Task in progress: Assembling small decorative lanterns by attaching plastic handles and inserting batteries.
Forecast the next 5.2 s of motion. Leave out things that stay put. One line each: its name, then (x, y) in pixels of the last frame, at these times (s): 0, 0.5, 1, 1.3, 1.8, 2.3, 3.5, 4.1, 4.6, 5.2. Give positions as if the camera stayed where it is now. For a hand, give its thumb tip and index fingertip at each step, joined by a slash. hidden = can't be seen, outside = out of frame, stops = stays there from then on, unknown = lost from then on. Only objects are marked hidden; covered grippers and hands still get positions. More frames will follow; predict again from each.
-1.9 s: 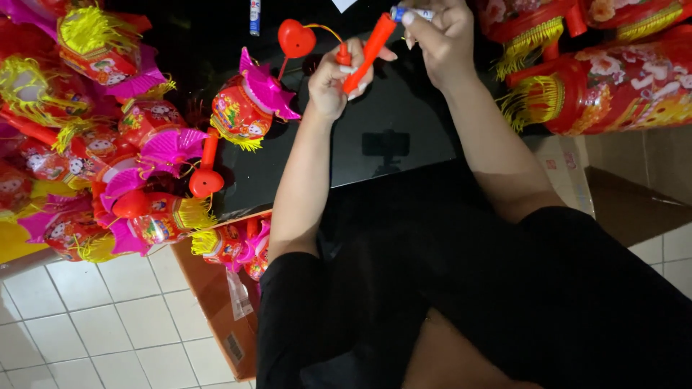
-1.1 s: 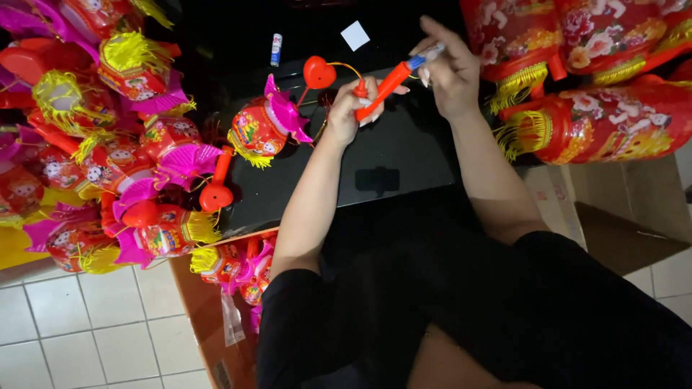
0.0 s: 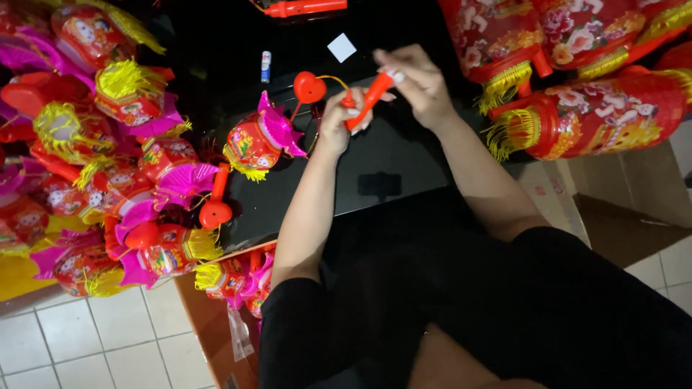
small red lantern with pink roof and yellow tassel: (257, 142) (252, 138) stops
red plastic tube handle: (370, 99) (337, 104) (341, 100) (337, 83) (343, 82) (349, 84) (368, 81) (368, 85) (375, 91) (380, 95)
blue and white battery: (266, 66) (266, 66) hidden hidden hidden (361, 48) (344, 67) hidden hidden hidden
left hand: (354, 114)/(353, 113) (311, 115)/(320, 122) (311, 111)/(323, 117) (317, 100)/(325, 105) (326, 100)/(335, 104) (336, 100)/(335, 103) (336, 73)/(334, 57) (345, 78)/(344, 62) (348, 77)/(349, 55) (347, 77)/(345, 55)
right hand: (397, 74)/(382, 55) (287, 78)/(267, 54) (277, 78)/(272, 76) (366, 15)/(367, 21) (382, 34)/(394, 40) (364, 36)/(352, 51) (362, 87)/(360, 67) (366, 85)/(359, 80) (367, 88)/(368, 85) (372, 77)/(366, 93)

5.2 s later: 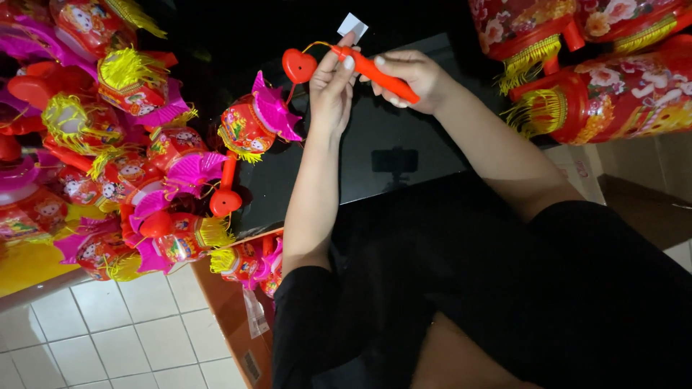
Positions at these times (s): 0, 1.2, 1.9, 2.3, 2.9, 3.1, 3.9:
small red lantern with pink roof and yellow tassel: (250, 125) (252, 112) (257, 105) (277, 87) (329, 88) (321, 95) (343, 105)
red plastic tube handle: (386, 80) (378, 80) (388, 80) (397, 61) (407, 64) (409, 55) (390, 70)
left hand: (350, 61)/(349, 36) (352, 62)/(344, 35) (353, 66)/(350, 47) (384, 122)/(378, 113) (351, 117)/(321, 53) (317, 95)/(307, 69) (317, 120)/(334, 86)
right hand: (377, 61)/(371, 77) (371, 68)/(361, 80) (383, 60)/(367, 85) (397, 48)/(376, 68) (406, 46)/(397, 63) (410, 37)/(395, 57) (395, 49)/(377, 77)

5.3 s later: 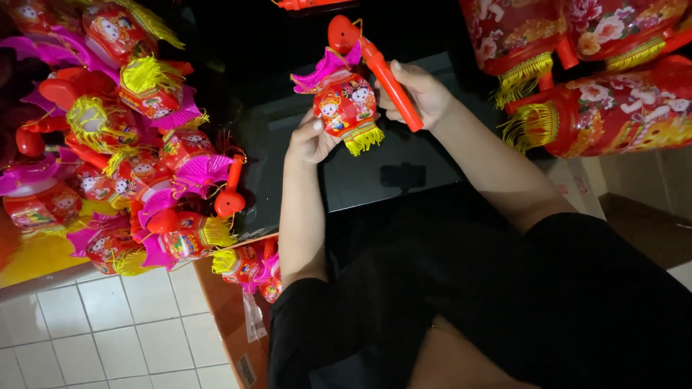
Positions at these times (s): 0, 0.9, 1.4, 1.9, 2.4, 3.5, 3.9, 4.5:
small red lantern with pink roof and yellow tassel: (344, 103) (350, 96) (342, 98) (377, 167) (362, 139) (281, 122) stops
red plastic tube handle: (396, 93) (390, 95) (379, 92) (418, 131) (417, 140) (406, 109) (401, 99) (405, 91)
left hand: (323, 124)/(342, 96) (361, 138)/(332, 79) (354, 131)/(313, 85) (368, 175)/(365, 174) (357, 151)/(357, 133) (389, 77)/(396, 68) (375, 88)/(384, 70) (371, 79)/(378, 69)
right hand: (393, 66)/(382, 89) (395, 95)/(392, 85) (377, 95)/(376, 79) (425, 170)/(417, 162) (410, 128)/(404, 121) (407, 100)/(399, 109) (417, 93)/(406, 107) (424, 90)/(423, 102)

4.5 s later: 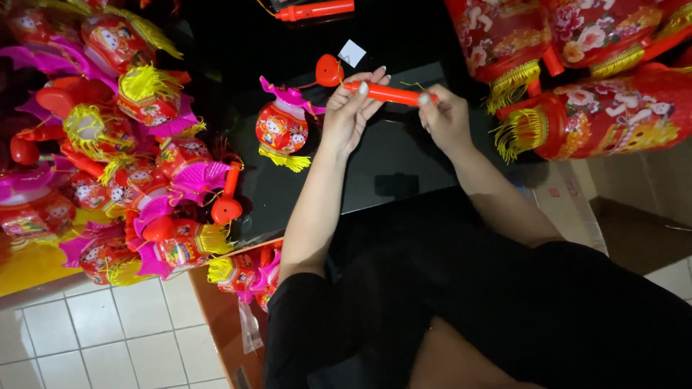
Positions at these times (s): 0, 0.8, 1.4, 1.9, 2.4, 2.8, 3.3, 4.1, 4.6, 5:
red plastic tube handle: (399, 96) (402, 97) (400, 97) (401, 98) (403, 98) (400, 97) (357, 136) (366, 98) (399, 65) (403, 60)
blue and white battery: hidden hidden hidden hidden hidden hidden (354, 102) (358, 101) (372, 85) (384, 72)
left hand: (365, 85)/(372, 75) (366, 84)/(373, 77) (364, 82)/(371, 76) (364, 80)/(372, 75) (366, 81)/(372, 76) (358, 79)/(368, 77) (343, 80)/(353, 78) (339, 80)/(351, 82) (327, 82)/(346, 84) (352, 80)/(360, 71)
right hand: (417, 96)/(417, 107) (408, 103)/(414, 92) (407, 103)/(417, 90) (405, 104)/(416, 97) (408, 102)/(416, 101) (404, 107)/(413, 98) (347, 136)/(342, 122) (352, 107)/(356, 80) (396, 77)/(393, 58) (393, 58)/(396, 44)

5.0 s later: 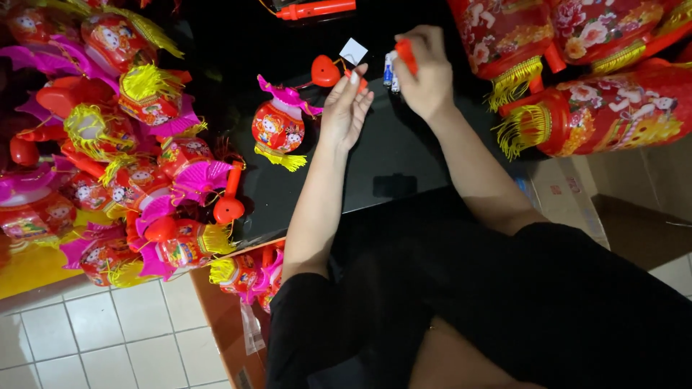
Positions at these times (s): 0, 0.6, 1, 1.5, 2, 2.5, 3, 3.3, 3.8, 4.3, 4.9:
small red lantern with pink roof and yellow tassel: (279, 126) (279, 126) (279, 126) (279, 126) (279, 126) (274, 108) (276, 108) (275, 108) (279, 104) stops
red plastic tube handle: (407, 56) (379, 96) (379, 99) (385, 97) (386, 100) (387, 101) (388, 99) (392, 98) (396, 98) (393, 97) (389, 96)
blue and white battery: (388, 68) (374, 65) stops
left hand: (356, 77)/(364, 68) (336, 76)/(347, 67) (343, 77)/(348, 70) (353, 80)/(350, 67) (353, 86)/(353, 64) (355, 83)/(354, 64) (355, 83)/(354, 70) (360, 86)/(357, 63) (363, 87)/(362, 65) stops
right hand: (397, 55)/(400, 40) (389, 112)/(390, 106) (385, 112)/(387, 105) (395, 108)/(396, 95) (399, 109)/(396, 105) (389, 113)/(393, 101) (395, 107)/(392, 103) (392, 110)/(396, 102) (391, 110)/(396, 97) (392, 109)/(395, 99) (398, 102)/(393, 104)

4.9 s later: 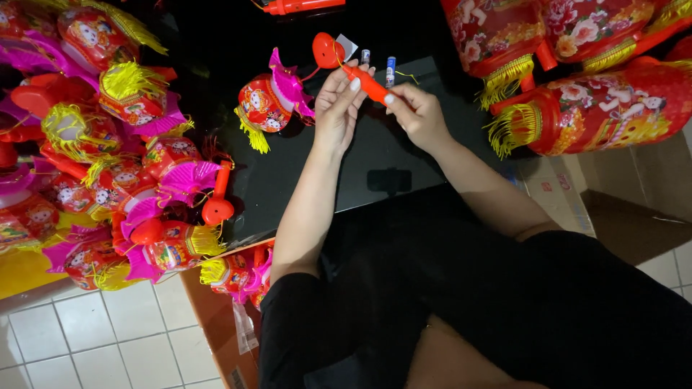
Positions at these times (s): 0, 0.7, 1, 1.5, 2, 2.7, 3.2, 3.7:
small red lantern with pink roof and yellow tassel: (266, 103) (274, 99) (275, 100) (277, 99) (387, 144) (353, 143) (362, 156) (360, 178)
red plastic tube handle: (379, 93) (387, 98) (387, 101) (394, 109) (432, 102) (413, 121) (407, 128) (409, 143)
left hand: (357, 86)/(356, 65) (364, 89)/(364, 65) (364, 91)/(365, 68) (369, 99)/(369, 71) (328, 197)/(283, 108) (350, 161)/(344, 131) (373, 183)/(350, 132) (363, 218)/(348, 164)
right hand: (389, 99)/(384, 100) (379, 106)/(387, 98) (392, 97)/(381, 110) (394, 103)/(387, 102) (443, 110)/(416, 94) (415, 103)/(385, 100) (398, 145)/(395, 125) (406, 165)/(399, 137)

